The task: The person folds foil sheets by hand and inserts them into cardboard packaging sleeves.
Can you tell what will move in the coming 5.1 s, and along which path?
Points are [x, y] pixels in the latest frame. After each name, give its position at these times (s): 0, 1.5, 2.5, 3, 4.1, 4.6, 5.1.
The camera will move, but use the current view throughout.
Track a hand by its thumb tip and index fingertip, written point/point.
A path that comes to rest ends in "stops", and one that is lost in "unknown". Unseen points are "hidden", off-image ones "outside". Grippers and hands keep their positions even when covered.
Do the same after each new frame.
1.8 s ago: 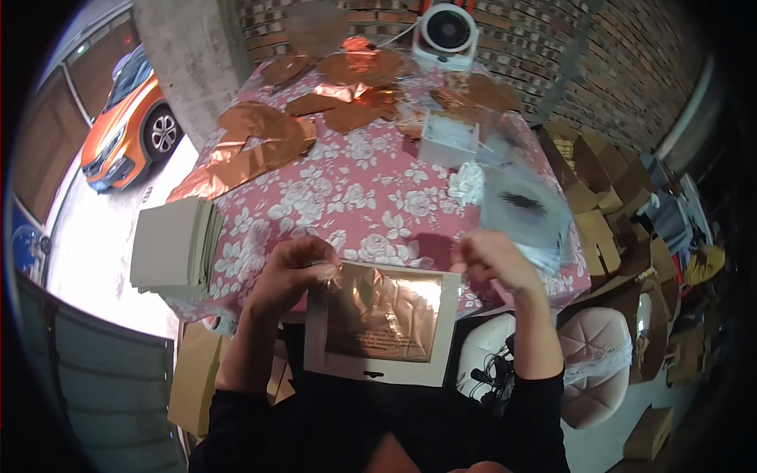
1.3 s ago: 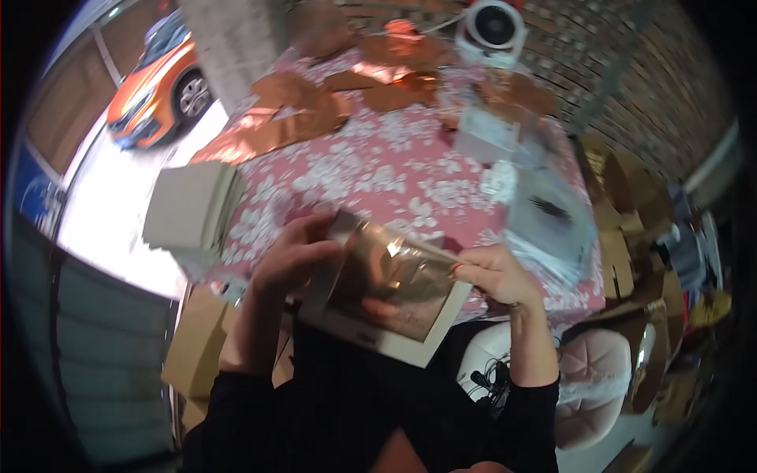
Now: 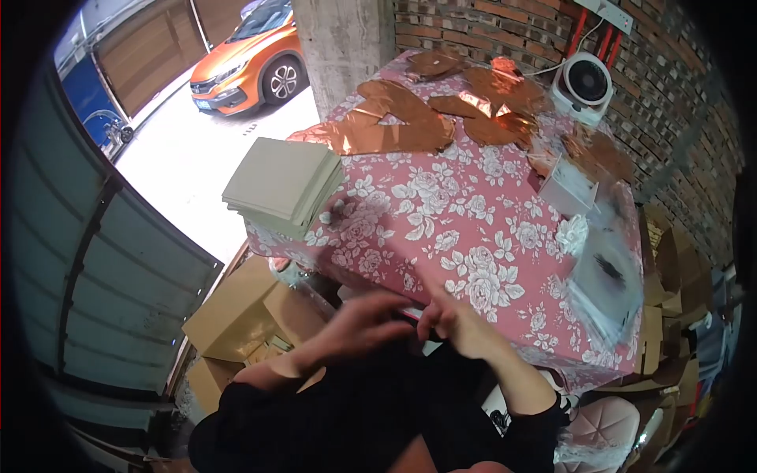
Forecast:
copper foil letter A balloon: [388, 124] [388, 124] [386, 123] [387, 122] [387, 123] [308, 33] [397, 79]
left hand: [401, 328]/[409, 310] [262, 209]/[261, 205] [422, 153]/[418, 143] [420, 140]/[409, 143] [418, 140]/[411, 139] outside [457, 22]/[467, 14]
right hand: [431, 312]/[422, 271] [449, 301]/[443, 289] [477, 277]/[475, 280] [449, 234]/[455, 249] [431, 160]/[440, 135] [424, 160]/[435, 141] [444, 115]/[472, 67]

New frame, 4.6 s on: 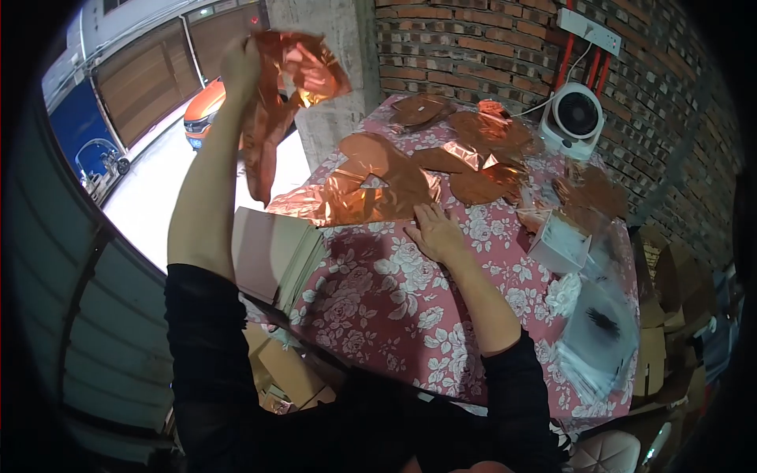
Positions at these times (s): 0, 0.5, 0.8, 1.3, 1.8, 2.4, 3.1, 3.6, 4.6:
copper foil letter A balloon: [282, 95] [360, 209] [437, 404] [503, 383] [471, 318] [476, 315] [431, 332] stops
rounded copper foil balloon: [473, 175] [473, 175] [473, 175] [473, 175] [473, 175] [473, 175] [473, 175] [474, 175] [459, 301]
left hand: [255, 37]/[254, 37] [421, 127]/[435, 110] [452, 192]/[462, 178] [454, 154]/[439, 155] [475, 243]/[468, 238] [459, 298]/[468, 262] [483, 195]/[479, 186] [489, 179]/[472, 157] [502, 225]/[496, 216]
right hand: [407, 229]/[419, 206] [420, 204]/[452, 137] [461, 359]/[424, 306] [529, 342]/[519, 342] [535, 339]/[559, 304] [481, 322]/[495, 289] [475, 317]/[490, 285] [477, 317]/[490, 286] [498, 314]/[527, 269]

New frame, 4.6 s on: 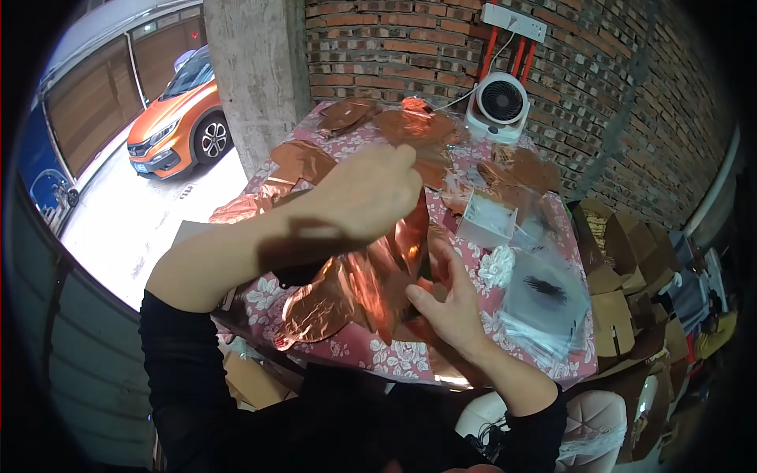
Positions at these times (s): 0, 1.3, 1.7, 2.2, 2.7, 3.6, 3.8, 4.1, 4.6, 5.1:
rounded copper foil balloon: [373, 272] [402, 277] [430, 268] [421, 278] [424, 280] [374, 305] [375, 300] [369, 308] stops
left hand: [398, 198]/[393, 191] [401, 183]/[400, 185] [433, 178]/[443, 173] [412, 227]/[398, 234] [411, 222]/[405, 239] [383, 268]/[364, 276] [384, 260]/[365, 269] [372, 258]/[354, 251] [344, 383]/[367, 333] [337, 355]/[354, 329]
right hand: [417, 284]/[440, 240] [428, 330]/[422, 348] [463, 242]/[454, 236] [451, 246]/[446, 243] [455, 244]/[451, 243] [426, 309]/[441, 279] [421, 301]/[437, 273] [428, 299]/[444, 273] [447, 351]/[455, 315] [438, 353]/[450, 317]

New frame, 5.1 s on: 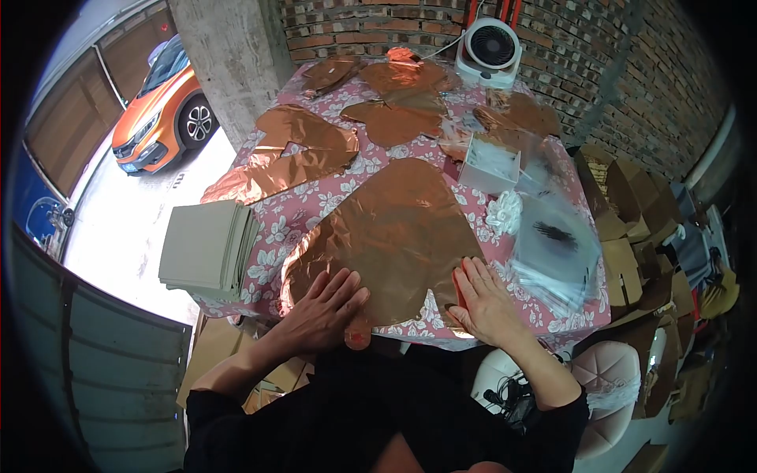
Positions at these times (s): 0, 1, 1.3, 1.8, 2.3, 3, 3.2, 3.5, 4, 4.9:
left hand: [347, 322]/[362, 292] [343, 322]/[360, 291] [342, 322]/[360, 290] [331, 343]/[358, 286] [375, 255]/[389, 237] [402, 237]/[414, 211] [403, 237]/[415, 211] [405, 239]/[417, 211] [408, 239]/[417, 211] [410, 235]/[416, 212]

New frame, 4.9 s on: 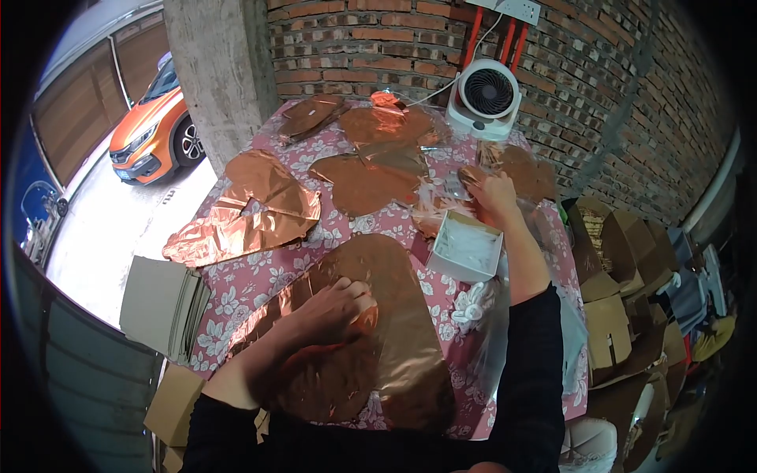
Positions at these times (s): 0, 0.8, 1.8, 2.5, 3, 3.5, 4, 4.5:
copper foil balloon with narrow tab: [511, 175] [504, 176] [470, 144] [454, 244] [408, 269] [356, 360] [332, 350] [378, 348]
left hand: [361, 328]/[370, 303] [368, 327]/[371, 303] [359, 328]/[371, 305] [360, 331]/[358, 306] [309, 418]/[335, 312] [204, 284]/[323, 285] [263, 359]/[276, 238] [300, 388]/[317, 282]
right hand: [471, 190]/[482, 185] [477, 175]/[476, 177] [506, 125]/[501, 127] [470, 125]/[480, 139] [447, 168]/[466, 175] [350, 348]/[339, 361] [353, 449]/[381, 415] [436, 284]/[427, 285]

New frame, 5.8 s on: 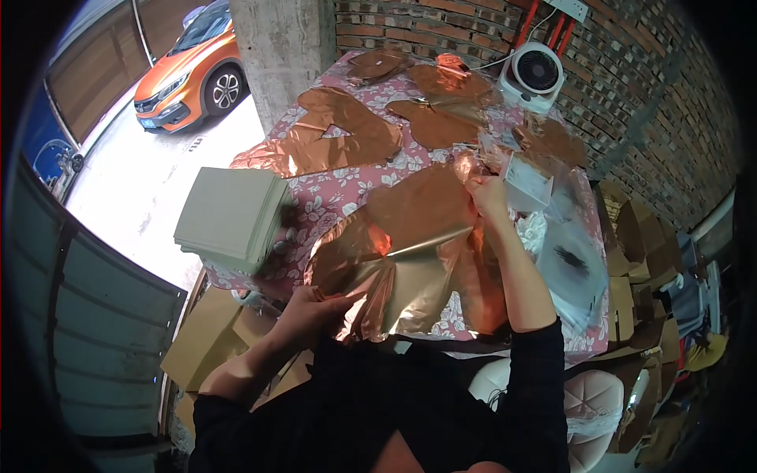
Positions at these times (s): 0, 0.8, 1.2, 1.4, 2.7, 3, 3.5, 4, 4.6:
copper foil balloon with narrow tab: [402, 242] [421, 243] [427, 245] [426, 242] [417, 240] [419, 240] [418, 242] [419, 240] [404, 243]
left hand: [350, 301]/[349, 309] [352, 290]/[353, 285] [363, 274]/[357, 282] [366, 271]/[362, 276] [361, 276]/[361, 251] [363, 277]/[365, 256] [354, 277]/[357, 271] [363, 274]/[365, 251] [348, 283]/[347, 284]
right hand: [466, 183]/[471, 190] [527, 238]/[526, 236] [524, 251]/[521, 248] [522, 257]/[519, 254] [453, 271]/[464, 238] [414, 283]/[427, 240] [496, 246]/[496, 227] [472, 261]/[474, 240] [401, 296]/[418, 246]

